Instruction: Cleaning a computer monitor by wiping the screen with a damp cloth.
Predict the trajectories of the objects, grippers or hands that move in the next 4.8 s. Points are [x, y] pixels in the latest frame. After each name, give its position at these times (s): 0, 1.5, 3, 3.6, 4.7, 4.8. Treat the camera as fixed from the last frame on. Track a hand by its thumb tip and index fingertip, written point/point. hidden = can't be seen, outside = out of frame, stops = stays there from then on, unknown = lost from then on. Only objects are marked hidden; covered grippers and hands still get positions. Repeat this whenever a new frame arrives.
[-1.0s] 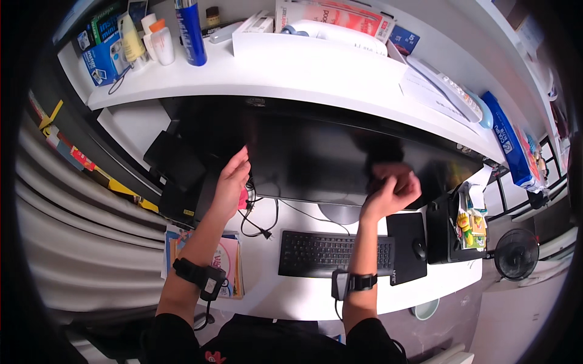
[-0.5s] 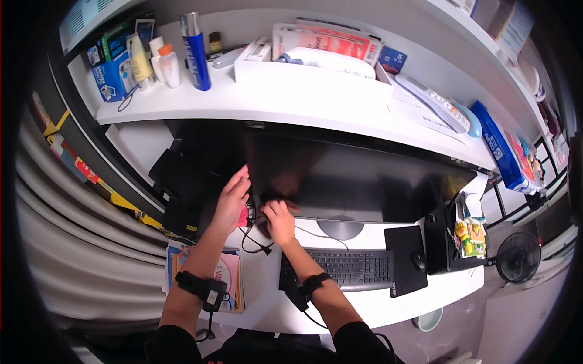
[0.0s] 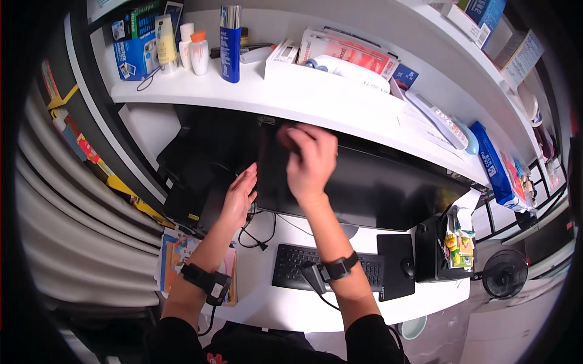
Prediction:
dark brown cloth: [289, 138] [312, 174] [398, 239] [347, 241] [270, 213] [271, 214]
left hand: [247, 173]/[254, 165] [258, 189]/[258, 173] [229, 185]/[232, 172] [226, 179]/[232, 179] [252, 163]/[247, 163] [251, 162]/[247, 163]
right hand: [297, 150]/[293, 136] [346, 155]/[340, 140] [418, 229]/[424, 214] [363, 225]/[370, 216] [273, 222]/[265, 210] [275, 225]/[267, 214]

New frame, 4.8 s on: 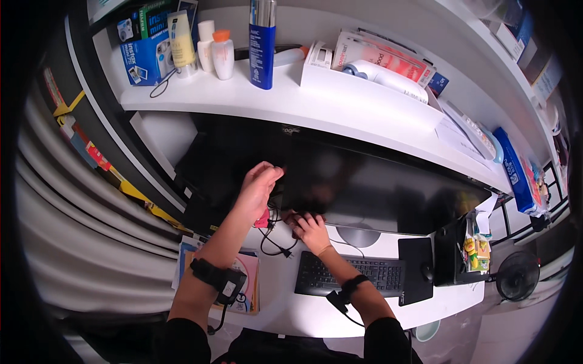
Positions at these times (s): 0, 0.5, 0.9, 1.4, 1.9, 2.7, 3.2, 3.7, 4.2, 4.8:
dark brown cloth: [294, 221] [315, 169] [298, 224] [297, 174] [303, 234] [291, 211] [307, 211] [304, 248] stops
left hand: [276, 170]/[272, 172] [275, 172]/[271, 173] [271, 172]/[270, 171] [261, 171]/[263, 174] [254, 178]/[254, 178] [264, 171]/[278, 167] [272, 190]/[274, 178] [288, 256]/[291, 245] [327, 290]/[334, 285] [312, 300]/[318, 295]
right hand: [298, 231]/[290, 221] [324, 185]/[316, 166] [300, 231]/[294, 222] [313, 187]/[302, 167] [312, 232]/[304, 219] [293, 217]/[285, 203] [318, 221]/[307, 209] outside outside [299, 363]/[295, 360]

